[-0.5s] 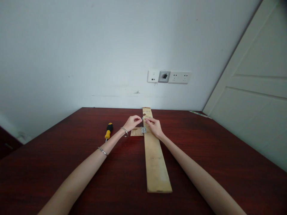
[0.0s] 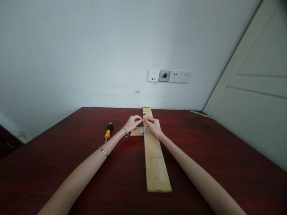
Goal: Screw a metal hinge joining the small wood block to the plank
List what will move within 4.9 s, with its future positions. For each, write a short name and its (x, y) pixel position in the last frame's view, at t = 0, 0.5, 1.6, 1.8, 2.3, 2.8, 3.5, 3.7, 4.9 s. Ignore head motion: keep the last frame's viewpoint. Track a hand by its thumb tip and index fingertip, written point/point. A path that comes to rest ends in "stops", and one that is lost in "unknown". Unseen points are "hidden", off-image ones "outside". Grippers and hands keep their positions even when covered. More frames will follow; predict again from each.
small metal screw: (143, 119) (143, 120) (143, 128) (143, 128) (142, 128) (142, 127) (142, 127) (142, 127) hidden
left hand: (143, 120)/(143, 121) (143, 121)/(143, 121) (141, 138)/(140, 128) (141, 137)/(140, 128) (141, 137)/(140, 128) (140, 137)/(140, 127) (141, 137)/(140, 127) (141, 138)/(140, 128) (115, 125)/(108, 127)
right hand: (144, 120)/(143, 119) (144, 120)/(143, 120) (142, 128)/(142, 129) (142, 129)/(142, 129) (142, 130)/(142, 130) (142, 131)/(142, 131) (146, 127)/(143, 125) stops

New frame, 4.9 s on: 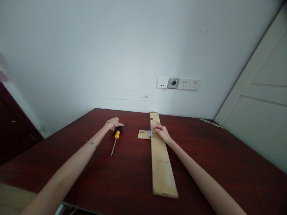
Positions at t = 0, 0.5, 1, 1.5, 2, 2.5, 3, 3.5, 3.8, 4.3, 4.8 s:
yellow and black screwdriver: (117, 135) (118, 133) (137, 112) (153, 112) (157, 111) (155, 111) (154, 110) (155, 110) (153, 111) stops
left hand: (125, 126)/(118, 128) (124, 127)/(119, 128) (143, 102)/(142, 102) (157, 102)/(157, 100) (152, 113)/(151, 109) (146, 138)/(147, 128) (146, 142)/(147, 133) (146, 141)/(147, 132) stops
right hand: (155, 129)/(152, 129) (156, 127)/(154, 126) (154, 109)/(153, 104) (153, 109)/(155, 96) (157, 108)/(161, 96) (156, 108)/(160, 97) (155, 108)/(159, 97) (156, 108)/(160, 97) (154, 109)/(158, 98) (154, 110)/(158, 99) (153, 111)/(156, 100)

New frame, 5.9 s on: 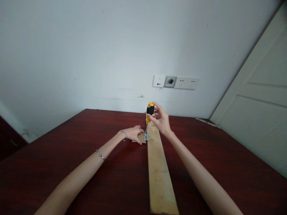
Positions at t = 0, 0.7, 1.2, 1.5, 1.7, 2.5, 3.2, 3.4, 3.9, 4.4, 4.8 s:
right hand: (148, 115)/(152, 103) (148, 116)/(151, 104) (149, 115)/(152, 103) (147, 114)/(148, 103) (146, 113)/(146, 103) (149, 112)/(144, 101) (147, 110)/(141, 102) (144, 112)/(142, 105) (144, 111)/(143, 106) (146, 112)/(142, 104) (147, 111)/(142, 104)

